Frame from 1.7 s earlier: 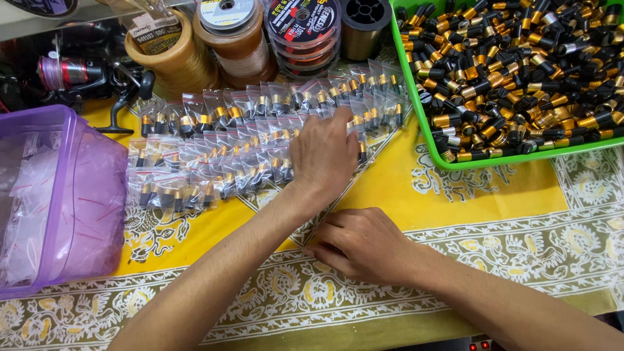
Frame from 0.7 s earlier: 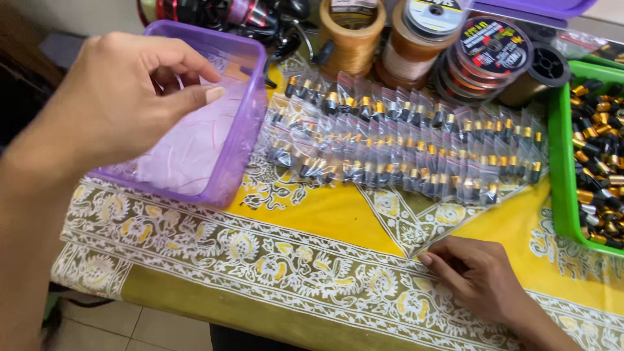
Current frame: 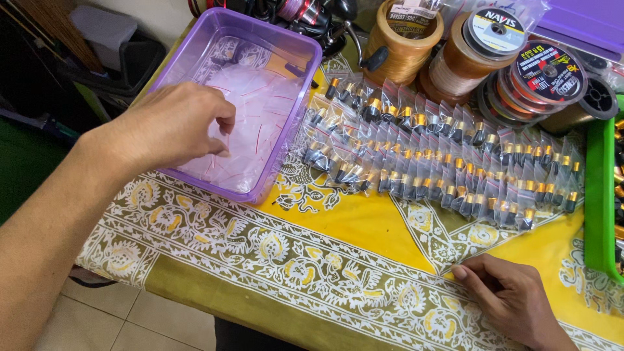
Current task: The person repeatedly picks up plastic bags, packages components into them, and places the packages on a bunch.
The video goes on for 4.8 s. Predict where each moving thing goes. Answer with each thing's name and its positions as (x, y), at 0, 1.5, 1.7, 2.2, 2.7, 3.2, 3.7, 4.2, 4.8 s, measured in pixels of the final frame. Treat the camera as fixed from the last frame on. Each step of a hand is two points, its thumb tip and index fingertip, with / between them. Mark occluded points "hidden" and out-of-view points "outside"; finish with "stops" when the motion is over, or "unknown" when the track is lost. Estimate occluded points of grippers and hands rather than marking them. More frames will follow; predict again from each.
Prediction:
small clear zip bag: hidden (467, 260) (468, 265) (470, 267) (486, 269) (492, 275) (484, 266) (479, 269) (471, 263)
left hand: (225, 155)/(220, 136) (476, 249)/(481, 249) (475, 250)/(481, 249) (479, 255)/(486, 252) (496, 284)/(502, 256) (499, 294)/(506, 268) (487, 289)/(493, 254) (476, 283)/(488, 251) (470, 283)/(478, 244)
right hand: (456, 272)/(457, 277) (486, 269)/(463, 259) (484, 271)/(462, 258) (482, 271)/(466, 265) (493, 267)/(489, 266) (496, 271)/(499, 285) outside outside outside

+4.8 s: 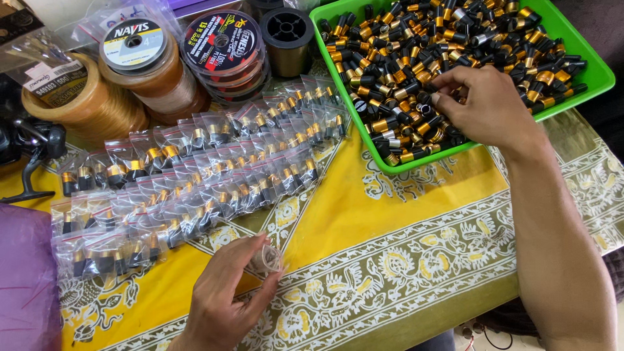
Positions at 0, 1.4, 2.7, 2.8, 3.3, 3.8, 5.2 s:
small clear zip bag: (266, 258) (248, 258) (256, 253) (257, 254) (258, 262) (253, 263) (301, 160)
black and gold component: (435, 89) (244, 262) (256, 258) (257, 258) (260, 267) (254, 271) (305, 166)
left hand: (278, 275)/(261, 238) (265, 268)/(248, 236) (239, 251)/(250, 248) (240, 252)/(249, 250) (247, 261)/(257, 255) (240, 258)/(248, 258) (291, 141)/(286, 128)
right hand: (435, 97)/(434, 86) (261, 264)/(257, 249) (267, 246)/(268, 232) (267, 247)/(267, 233) (256, 256)/(259, 253) (253, 259)/(258, 259) (263, 310)/(288, 292)

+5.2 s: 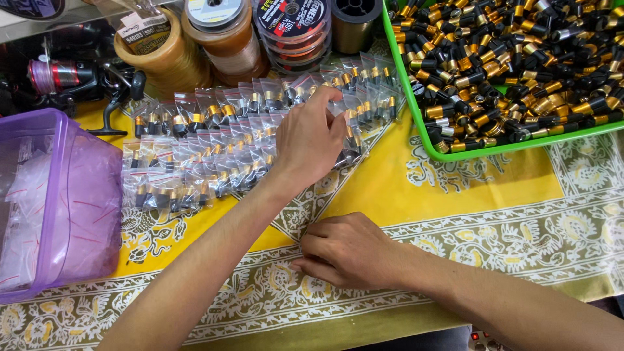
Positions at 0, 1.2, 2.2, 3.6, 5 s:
small clear zip bag: (349, 135) (367, 144) stops
black and gold component: (352, 141) (369, 149) stops
small clear zip bag: hidden hidden hidden (34, 207) (290, 225)
left hand: (343, 114)/(340, 100) (370, 125)/(358, 110) outside (49, 227)/(27, 187) (300, 229)/(297, 207)
right hand: (294, 266)/(318, 255) (293, 268)/(315, 256) (293, 255)/(307, 254) (294, 248)/(305, 250) (295, 228)/(299, 220)

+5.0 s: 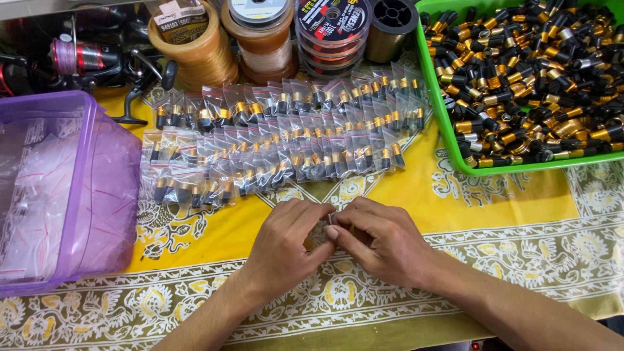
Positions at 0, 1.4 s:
right hand: (331, 232)/(333, 225) (530, 93)/(541, 71)

